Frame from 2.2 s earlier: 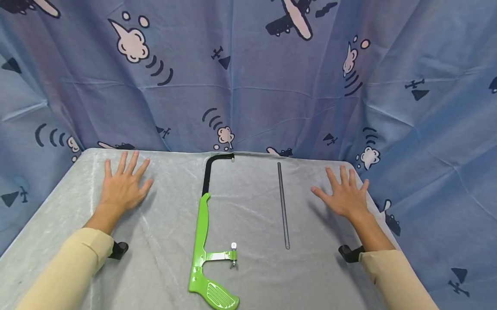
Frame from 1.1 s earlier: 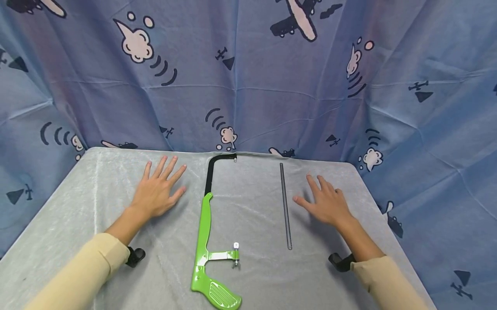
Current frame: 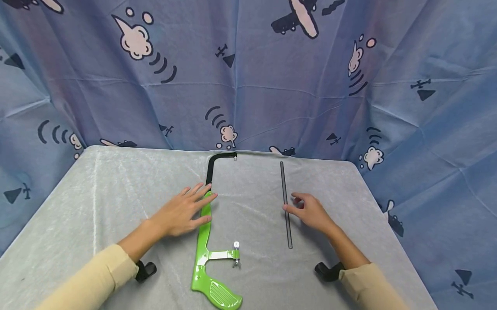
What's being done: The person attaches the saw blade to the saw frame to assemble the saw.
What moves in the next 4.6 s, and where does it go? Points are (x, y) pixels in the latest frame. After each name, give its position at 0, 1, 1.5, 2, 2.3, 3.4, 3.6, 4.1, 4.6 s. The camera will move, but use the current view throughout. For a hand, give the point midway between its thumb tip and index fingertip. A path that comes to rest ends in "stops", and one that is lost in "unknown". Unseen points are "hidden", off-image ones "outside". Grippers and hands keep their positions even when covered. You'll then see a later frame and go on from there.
left hand: (223, 206) (234, 234) (237, 241) (237, 250) (236, 254) (233, 257) stops

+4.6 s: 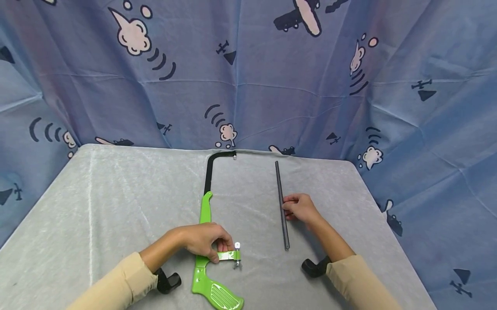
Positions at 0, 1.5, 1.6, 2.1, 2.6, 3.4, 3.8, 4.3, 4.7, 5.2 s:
thin metal saw blade: (282, 205) (249, 199) (247, 198) (242, 197) (241, 198) (238, 199) stops
right hand: (291, 203) (259, 197) (257, 197) (251, 196) (250, 198) (247, 200) stops

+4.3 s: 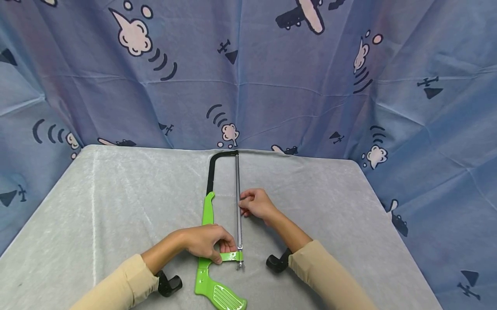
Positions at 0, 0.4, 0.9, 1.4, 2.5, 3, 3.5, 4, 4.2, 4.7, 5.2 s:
right hand: (248, 201) (247, 201) (249, 202) (252, 211) (251, 261) (252, 267) (252, 270) (251, 269) (252, 269) (255, 267) (251, 269)

